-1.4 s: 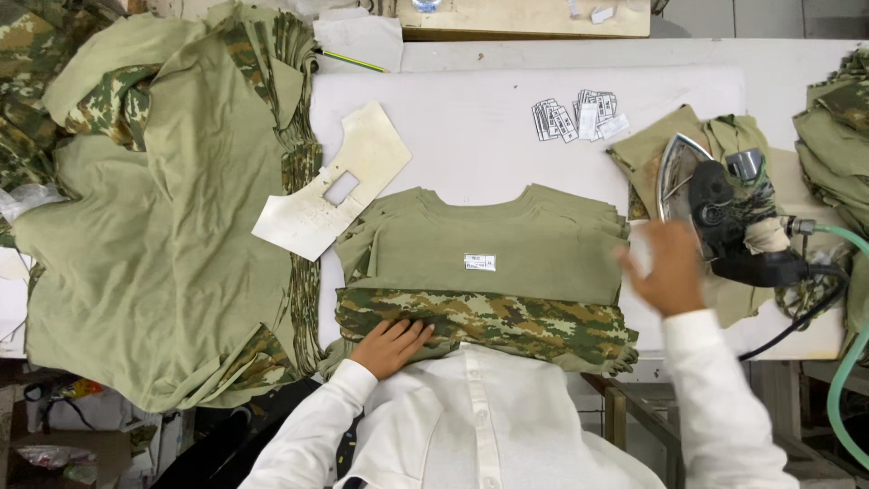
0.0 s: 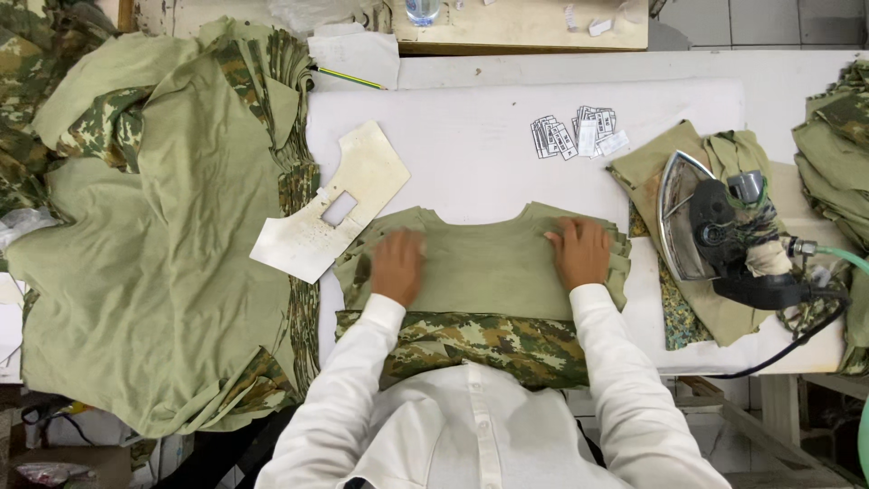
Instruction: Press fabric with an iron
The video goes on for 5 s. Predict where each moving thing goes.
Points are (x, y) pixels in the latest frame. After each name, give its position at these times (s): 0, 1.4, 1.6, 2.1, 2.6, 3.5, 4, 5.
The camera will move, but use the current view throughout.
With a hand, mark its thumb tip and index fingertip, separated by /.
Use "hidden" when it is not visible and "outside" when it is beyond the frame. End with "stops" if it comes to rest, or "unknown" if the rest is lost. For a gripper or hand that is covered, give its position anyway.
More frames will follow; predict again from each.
cream neckline template with cutout: (331, 202) (488, 267) (489, 270) (482, 269) (485, 270) (482, 272) stops
olive green shirt panel: (485, 265) (483, 242) stops
left hand: (422, 246)/(416, 236) (422, 246)/(413, 239) (424, 254)/(395, 228) (464, 302)/(451, 258) (465, 298)/(451, 259) (462, 299)/(449, 261) stops
right hand: (548, 233)/(564, 223) (522, 304)/(507, 287) (516, 283)/(540, 247) (512, 284)/(539, 251) (513, 283)/(538, 248) (513, 284)/(538, 251) (564, 148)/(579, 139) (581, 143)/(583, 142)

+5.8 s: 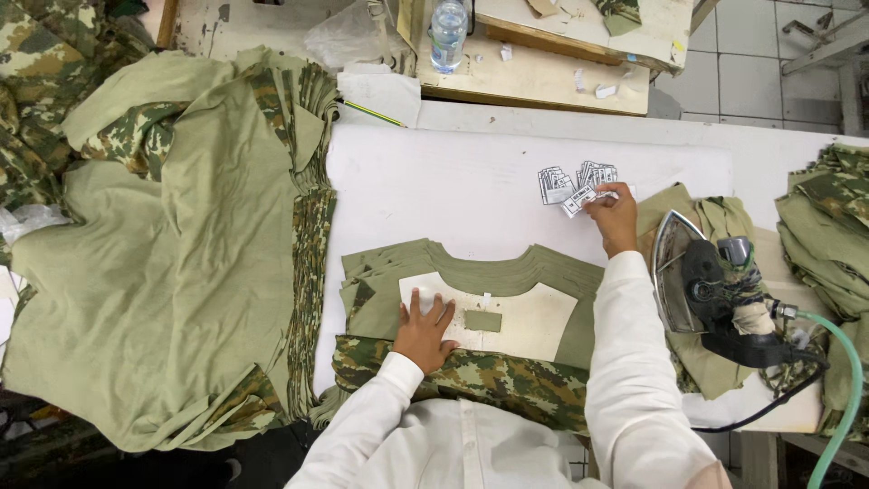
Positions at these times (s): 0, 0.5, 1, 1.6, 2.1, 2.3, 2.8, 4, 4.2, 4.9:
cream neckline template with cutout: (483, 315) (483, 316) (486, 317) (486, 317) (487, 318) (486, 318) (475, 319) (465, 314) (471, 313) (330, 245)
steam iron with green hose: (711, 288) (711, 288) (711, 288) (711, 288) (702, 288) (634, 297) (526, 326) (505, 332) (510, 329) (689, 286)
small printed label: hidden (577, 202) (482, 323) stops
left hand: (460, 343)/(451, 304) (456, 344)/(451, 305) (459, 346)/(469, 307) (460, 346)/(472, 320) (458, 342)/(473, 318) (457, 344)/(472, 320) (457, 347)/(468, 321) (423, 303)/(392, 278) (427, 305)/(396, 271) (438, 395)/(437, 357)
right hand: (585, 206)/(598, 190) (570, 211)/(578, 201) (483, 327)/(478, 304) (481, 327)/(493, 296) (712, 277)/(742, 268) (651, 306)/(671, 275) (514, 336)/(537, 301) (500, 326)/(523, 317) (511, 328)/(543, 312) (681, 264)/(727, 242)

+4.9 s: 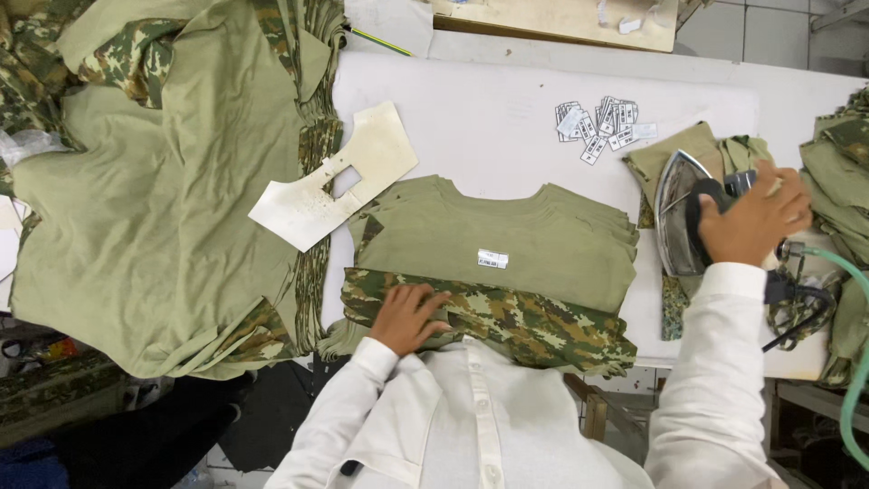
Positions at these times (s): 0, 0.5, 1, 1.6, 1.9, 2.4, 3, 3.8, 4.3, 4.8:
cream neckline template with cutout: (335, 178) (335, 178) (335, 178) (335, 178) (335, 178) (335, 178) (520, 176) (489, 253) stops
olive green shirt panel: hidden (489, 310) (508, 289) (495, 251) (500, 247) (494, 223) stops
left hand: (448, 326)/(447, 292) (436, 297)/(439, 297) (469, 295)/(459, 269) (426, 215)/(430, 190) (474, 273)/(491, 251) (298, 212)/(241, 225) (474, 195)/(475, 172) (442, 273)/(409, 237) (471, 277)/(460, 235) (473, 274)/(460, 236)
right hand: (704, 197)/(756, 169) (533, 345)/(537, 346) (567, 295)/(580, 290) (572, 225)/(579, 221) (574, 268)/(598, 261) (556, 245)/(567, 217) (488, 336)/(470, 322) (514, 260)/(541, 234) stops

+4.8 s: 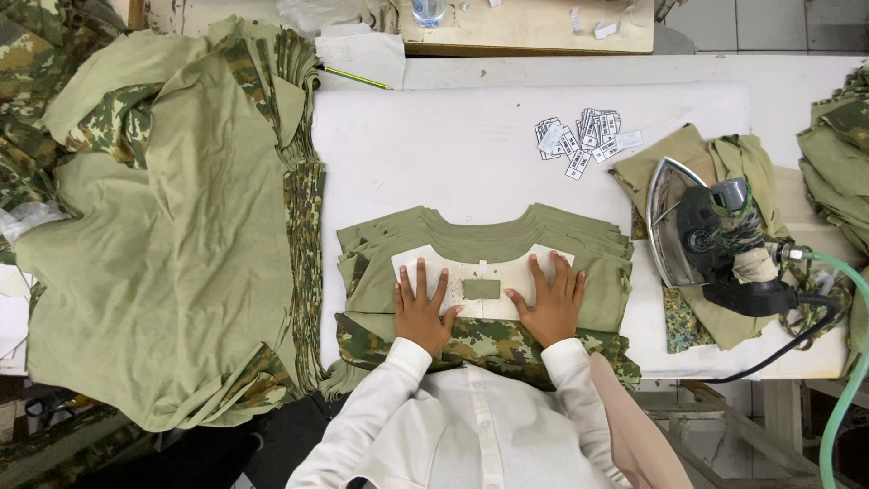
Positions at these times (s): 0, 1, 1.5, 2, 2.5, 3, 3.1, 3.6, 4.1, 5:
steam iron with green hose: (711, 238) (711, 238) (711, 238) (711, 238) (711, 238) (711, 238) (711, 238) (711, 238) (711, 238) (608, 250)
small printed label: (577, 164) (577, 164) (577, 164) (577, 164) (577, 167) (504, 250) (488, 283) (476, 295) stops
left hand: (463, 307)/(446, 270) (461, 306)/(446, 270) (463, 306)/(445, 272) (462, 308)/(452, 271) (452, 313)/(454, 277) (446, 319)/(454, 281) (446, 318)/(456, 279) (447, 316)/(462, 290) stops
right hand: (505, 291)/(532, 259) (502, 292)/(531, 259) (502, 292)/(531, 258) (501, 292)/(530, 259) (559, 178)/(582, 162) (512, 258)/(510, 240) (487, 291)/(486, 284) (487, 302)/(490, 267) (491, 299)/(494, 278) (624, 254)/(639, 229)

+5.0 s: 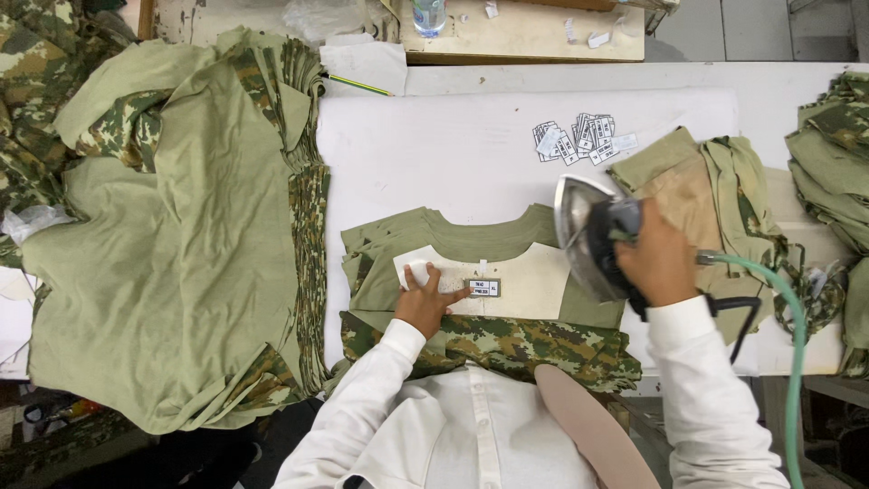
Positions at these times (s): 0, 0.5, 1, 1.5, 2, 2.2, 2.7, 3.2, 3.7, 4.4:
cream neckline template with cutout: (483, 283) (469, 281) (456, 280) (459, 282) (467, 283) (435, 256) (331, 217) stops
steam iron with green hose: (608, 242) (518, 278) (486, 260) (494, 278) (501, 266) (580, 256) (705, 228) (713, 221) stops
olive green shirt panel: hidden hidden hidden hidden hidden hidden hidden (481, 338) (476, 317) (487, 273)
left hand: (450, 311)/(467, 285) (449, 311)/(466, 286) (454, 306)/(442, 266) (436, 285)/(421, 259) (419, 281)/(383, 251) (373, 251)/(329, 225) (427, 351)/(431, 321) (412, 339)/(419, 329) (410, 316)/(412, 281) (440, 251)/(448, 226)
right hand: (624, 244)/(638, 219) (509, 275)/(523, 254) (472, 245)/(491, 235) (482, 266)/(503, 255) (498, 246)/(525, 241) (584, 225)/(628, 223) (718, 202)/(748, 190) (540, 368)/(541, 356) (551, 339)/(550, 334) (555, 264)/(581, 264)

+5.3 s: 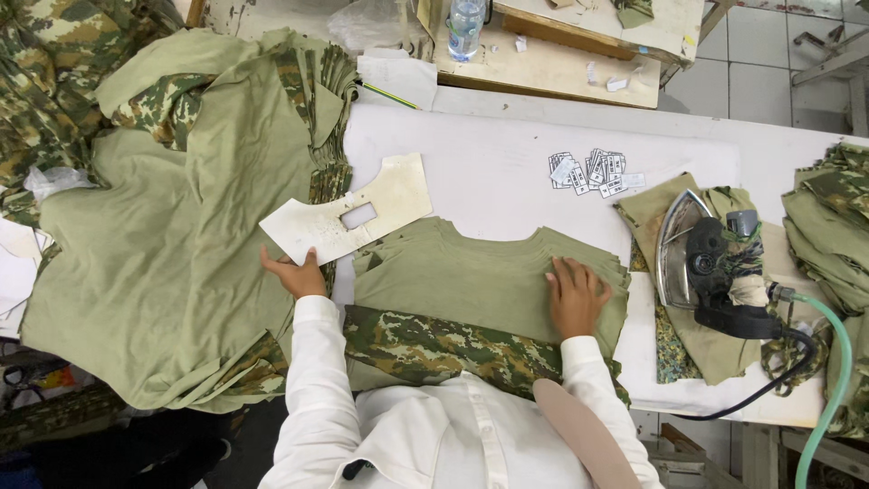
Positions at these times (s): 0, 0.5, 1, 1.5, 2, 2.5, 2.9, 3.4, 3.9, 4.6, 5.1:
cream neckline template with cutout: (350, 212) (450, 208) (488, 285) (489, 287) stops
olive green shirt panel: (482, 281) (497, 283) (495, 258) stops
left hand: (313, 253)/(264, 249) (414, 249)/(422, 229) (429, 289)/(415, 276) (451, 299)/(431, 267) (467, 310)/(462, 273) (467, 313)/(465, 277) (467, 313)/(466, 278) (465, 313)/(466, 278) (466, 313)/(466, 278) (462, 315)/(465, 283) (453, 314)/(466, 279)
right hand: (551, 274)/(556, 263) (575, 259)/(581, 248) (533, 303)/(549, 277) (511, 315)/(532, 287) (512, 312)/(533, 274) stops

